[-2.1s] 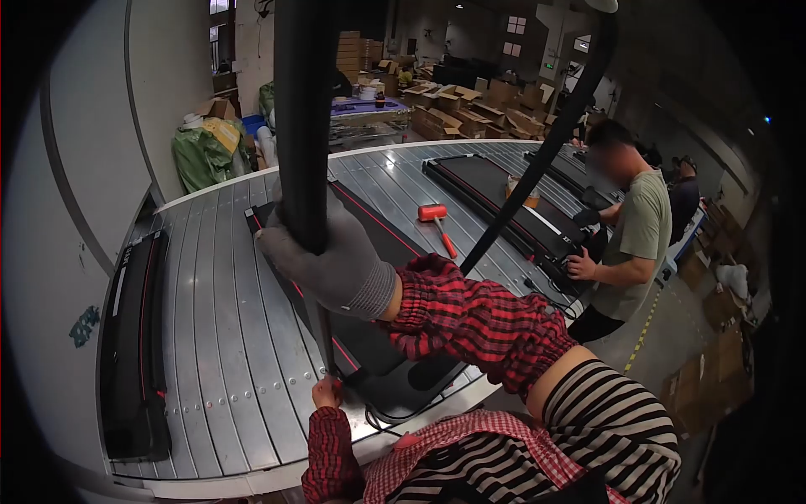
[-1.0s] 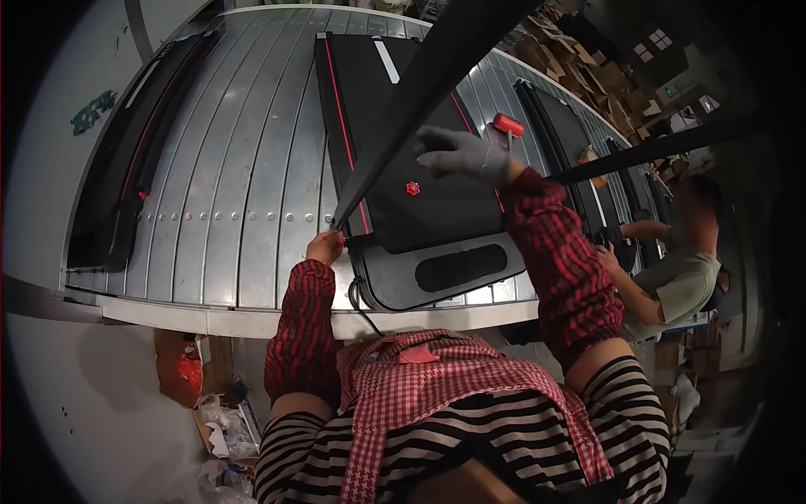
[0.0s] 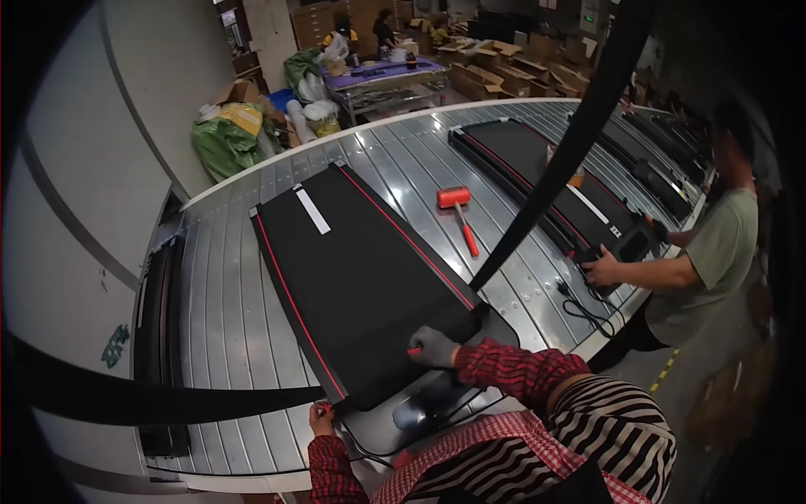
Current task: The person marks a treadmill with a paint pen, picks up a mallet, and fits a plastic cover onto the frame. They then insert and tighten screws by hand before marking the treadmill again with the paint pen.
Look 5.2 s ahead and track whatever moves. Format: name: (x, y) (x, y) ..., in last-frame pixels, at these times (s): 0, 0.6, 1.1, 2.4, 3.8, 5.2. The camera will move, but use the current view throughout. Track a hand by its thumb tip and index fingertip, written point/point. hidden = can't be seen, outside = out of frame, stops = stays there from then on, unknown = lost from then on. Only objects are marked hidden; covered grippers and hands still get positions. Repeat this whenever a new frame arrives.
red knob screw: (414, 352) (484, 296) (482, 295) (482, 302) (478, 302) (484, 295)
red knob screw: (324, 409) (320, 414) (318, 418) (316, 424) (365, 410) (503, 410)
left hand: (332, 413)/(322, 407) (322, 411)/(324, 416) (310, 408)/(307, 415) (314, 418)/(306, 415) (349, 403)/(362, 406) (488, 401)/(499, 404)
right hand: (414, 356)/(414, 345) (488, 293)/(487, 293) (483, 292)/(481, 292) (489, 296)/(484, 290) (485, 294)/(486, 296) (492, 280)/(486, 282)

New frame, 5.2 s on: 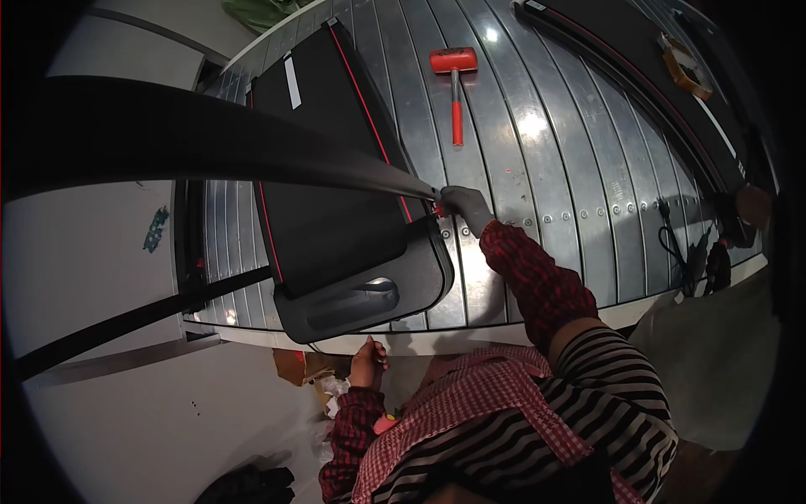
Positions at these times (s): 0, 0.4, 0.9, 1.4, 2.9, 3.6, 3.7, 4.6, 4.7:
black treadmill handrail frame: (145, 315) (145, 315) (145, 315) (174, 285) (286, 188) (266, 216) stops
red knob screw: (438, 208) (435, 208) (424, 295) (323, 369) hidden hidden hidden hidden hidden
red knob screw: (378, 357) (389, 365) (418, 347) (323, 359) hidden hidden hidden hidden hidden
left hand: (367, 339)/(378, 348) (379, 348)/(390, 355) (393, 323)/(420, 318) (318, 348)/(327, 355) (308, 434)/(314, 426) (269, 413)/(274, 410) (246, 398)/(251, 392) (237, 352)/(245, 353) (236, 350)/(244, 358)
right hand: (448, 194)/(442, 193) (435, 207)/(438, 205) (425, 296)/(416, 277) (417, 176)/(429, 137) (390, 94)/(402, 96) (301, 267)/(296, 256) (271, 337)/(270, 323) (236, 343)/(239, 346) (239, 340)/(241, 341)

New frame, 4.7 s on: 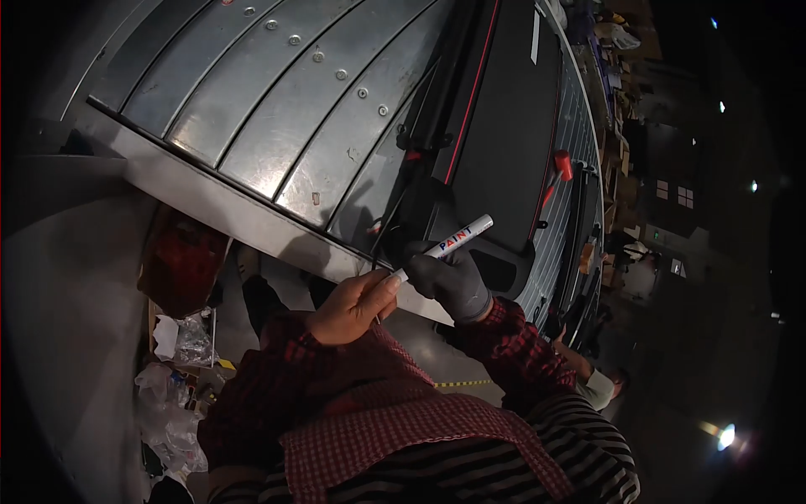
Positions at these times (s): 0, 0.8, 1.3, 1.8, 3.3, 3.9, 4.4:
red knob screw: hidden hidden hidden (346, 310) hidden hidden (417, 309)
white paint pen: (447, 243) (458, 169) (452, 164) (487, 225) (532, 340) (520, 334) (518, 305)
white pen cap: (394, 278) hidden hidden hidden (700, 264) (546, 172) hidden
black power cord: (382, 233) (382, 233) (382, 233) (376, 263) (648, 249) (570, 207) (587, 205)
left hand: (392, 282)/(390, 301) (318, 313)/(323, 318) (312, 290)/(321, 302) (335, 282)/(343, 288) (700, 268)/(695, 258) (552, 172)/(541, 170) (422, 289)/(427, 293)
right hand: (420, 259)/(417, 263) (431, 167)/(434, 168) (427, 164)/(436, 169) (464, 204)/(465, 193) (532, 334)/(530, 335) (523, 330)/(519, 325) (521, 310)/(517, 300)

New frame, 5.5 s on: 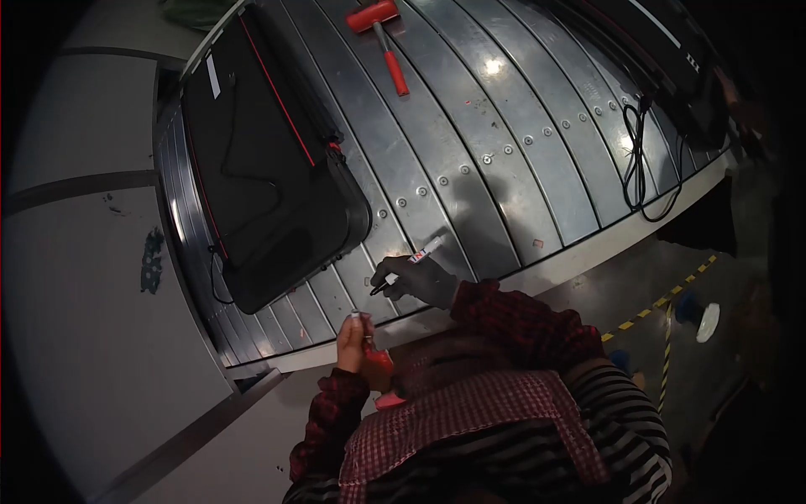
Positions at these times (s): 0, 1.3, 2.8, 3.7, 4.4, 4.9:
red knob screw: hidden hidden hidden (597, 280) (629, 22) hidden
white paint pen: (412, 261) (567, 309) (672, 297) (712, 324) (725, 294) (733, 262)
white pen cap: (356, 316) (514, 332) (629, 295) hidden hidden hidden
black power cord: (639, 164) (639, 164) (639, 164) (620, 241) (629, 12) (639, 49)
left hand: (356, 319)/(368, 321) (515, 343)/(523, 332) (626, 313)/(619, 301) (614, 245)/(606, 256) outside/(625, 6) outside
right hand: (388, 281)/(379, 281) (558, 295)/(542, 323) (660, 300)/(648, 298) (710, 317)/(704, 318) (725, 280)/(720, 282) (729, 248)/(723, 251)

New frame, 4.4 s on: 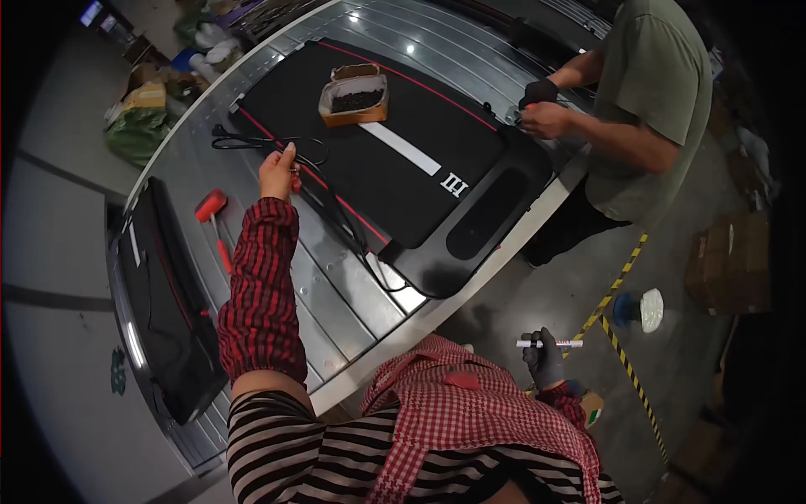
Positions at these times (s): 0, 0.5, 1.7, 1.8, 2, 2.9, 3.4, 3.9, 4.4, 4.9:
red knob screw: (296, 180) hidden hidden (269, 250) hidden hidden hidden hidden hidden hidden
white paint pen: (550, 344) (531, 316) (521, 264) (521, 257) (528, 220) (594, 163) (562, 158) (557, 156) (527, 136) (538, 148)
white pen cap: hidden hidden hidden hidden hidden hidden (547, 163) (540, 163) (522, 156) (523, 158)
black power cord: (302, 164) (279, 219) stops
red mallet: (215, 223) (215, 223) (251, 224) (257, 218) (290, 156) (488, 87) stops
left hand: (289, 148)/(290, 166) (293, 143)/(288, 151) (293, 212)/(298, 220) (264, 228)/(269, 235) (325, 174)/(325, 185) (530, 102)/(519, 110) (552, 162)/(548, 167) (543, 160)/(539, 167) (521, 148)/(525, 165) (523, 152)/(524, 163)
right hand: (545, 330)/(536, 336) (525, 302)/(513, 310) (503, 253)/(489, 267) (503, 249)/(489, 264) (513, 214)/(502, 224) (587, 158)/(584, 164) (560, 163)/(553, 159) (553, 156)/(547, 155) (518, 139)/(516, 136) (528, 145)/(530, 151)

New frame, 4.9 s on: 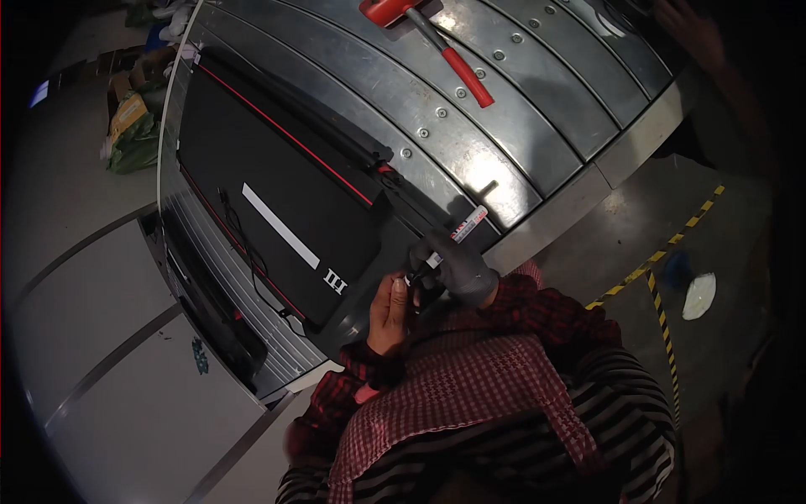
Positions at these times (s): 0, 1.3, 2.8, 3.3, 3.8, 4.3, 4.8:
white paint pen: (453, 238) (564, 196) (440, 466) (409, 421) (413, 326) (350, 324) (327, 380)
white pen cap: (405, 281) (520, 233) (431, 450) hidden hidden hidden hidden
left hand: (397, 282)/(414, 279) (517, 230)/(517, 235) (425, 453)/(438, 448) (382, 412)/(399, 400) (365, 357)/(379, 354) (326, 339)/(343, 340) (320, 362)/(329, 359)
right hand: (425, 245)/(427, 256) (550, 190)/(542, 206) (428, 470)/(423, 462) (411, 425)/(398, 417) (401, 337)/(405, 335) (342, 331)/(340, 323) (321, 374)/(330, 369)

